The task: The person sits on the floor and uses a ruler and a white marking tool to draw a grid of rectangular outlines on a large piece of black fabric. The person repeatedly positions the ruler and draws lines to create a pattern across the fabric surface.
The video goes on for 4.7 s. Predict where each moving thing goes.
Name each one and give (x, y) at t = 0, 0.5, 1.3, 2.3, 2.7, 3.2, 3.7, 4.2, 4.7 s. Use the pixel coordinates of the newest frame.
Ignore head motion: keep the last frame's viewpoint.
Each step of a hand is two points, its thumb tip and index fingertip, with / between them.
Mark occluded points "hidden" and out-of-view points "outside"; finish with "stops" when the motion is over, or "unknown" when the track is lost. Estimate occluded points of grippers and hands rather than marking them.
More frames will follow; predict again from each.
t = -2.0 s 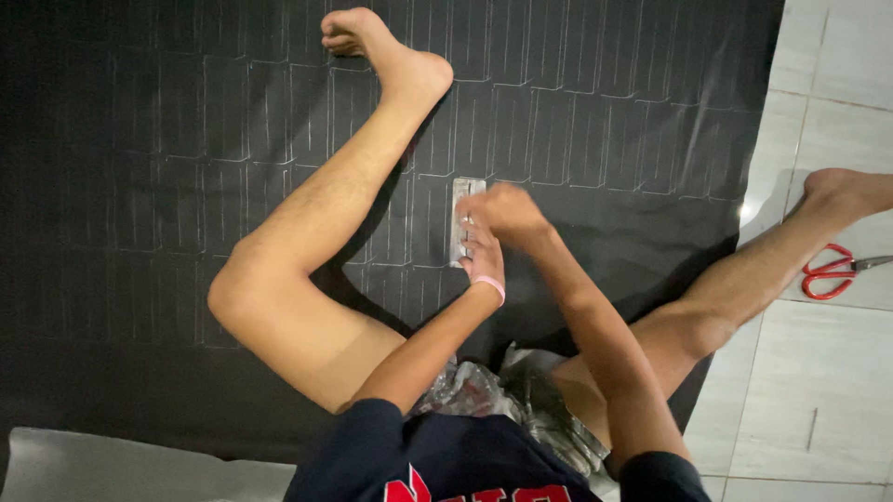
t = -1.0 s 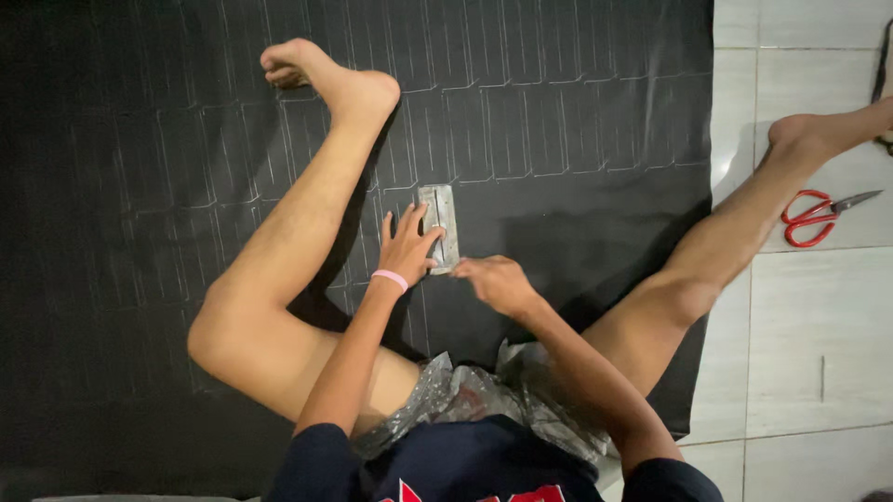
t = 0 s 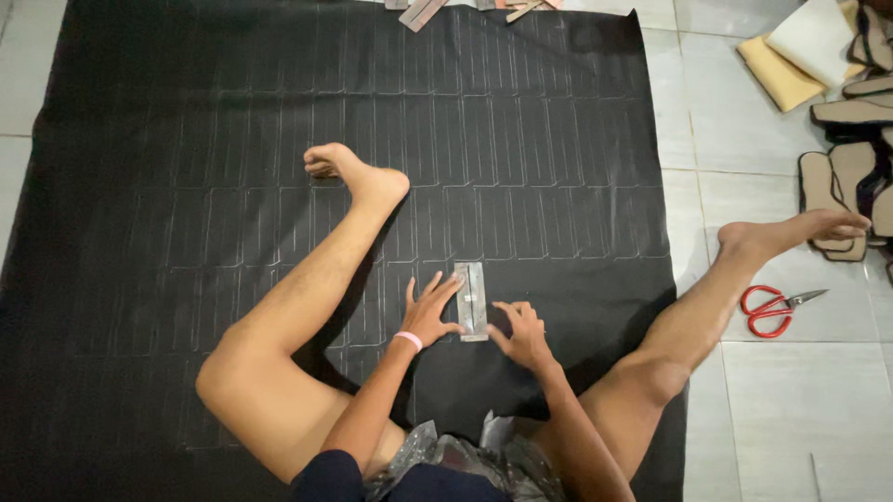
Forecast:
rectangular metal ruler template: (470, 301) (473, 294) (471, 291) (471, 291) (471, 298) (470, 295) (470, 298) (431, 307) (496, 312)
thin white marking tool: hidden hidden hidden hidden (495, 257) (469, 338) (474, 283) (536, 317) hidden
left hand: (463, 334)/(459, 282) (459, 318)/(458, 281) (462, 323)/(457, 281) (469, 325)/(487, 309) (476, 318)/(483, 304) (459, 327)/(467, 306) (460, 331)/(460, 275) (453, 294)/(428, 278) (505, 291)/(495, 291)
right hand: (490, 331)/(496, 304) (480, 334)/(491, 294) (480, 332)/(489, 293) (474, 301)/(464, 297) (507, 260)/(500, 256) (487, 343)/(477, 339) (489, 299)/(480, 284) (550, 311)/(544, 309) (502, 353)/(517, 306)

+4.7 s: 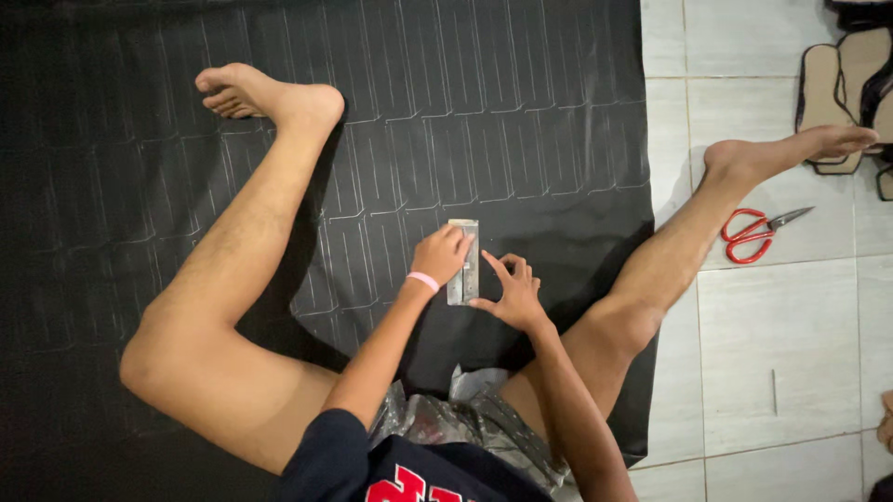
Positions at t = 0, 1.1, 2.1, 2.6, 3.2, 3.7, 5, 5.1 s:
thin white marking tool: hidden hidden hidden (515, 242) (499, 227) (484, 213) (494, 259) (518, 254)
left hand: (471, 239)/(461, 239) (447, 273)/(442, 233) (447, 278)/(442, 237) (481, 258)/(473, 238) (457, 285)/(477, 259) (470, 259)/(471, 243) (458, 287)/(449, 230) (469, 286)/(462, 231)
right hand: (472, 306)/(486, 255) (471, 290)/(478, 250) (470, 295)/(476, 253) (504, 249)/(519, 229) (463, 268)/(455, 262) (499, 228)/(487, 215) (507, 274)/(503, 273) (518, 256)/(518, 253)

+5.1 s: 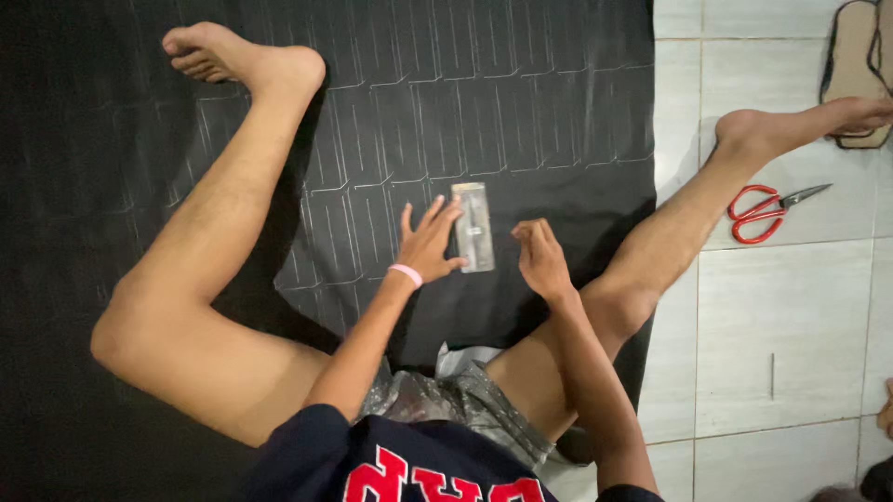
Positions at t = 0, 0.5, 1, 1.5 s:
right hand: (516, 235)/(516, 231) (498, 267)/(506, 218) stops

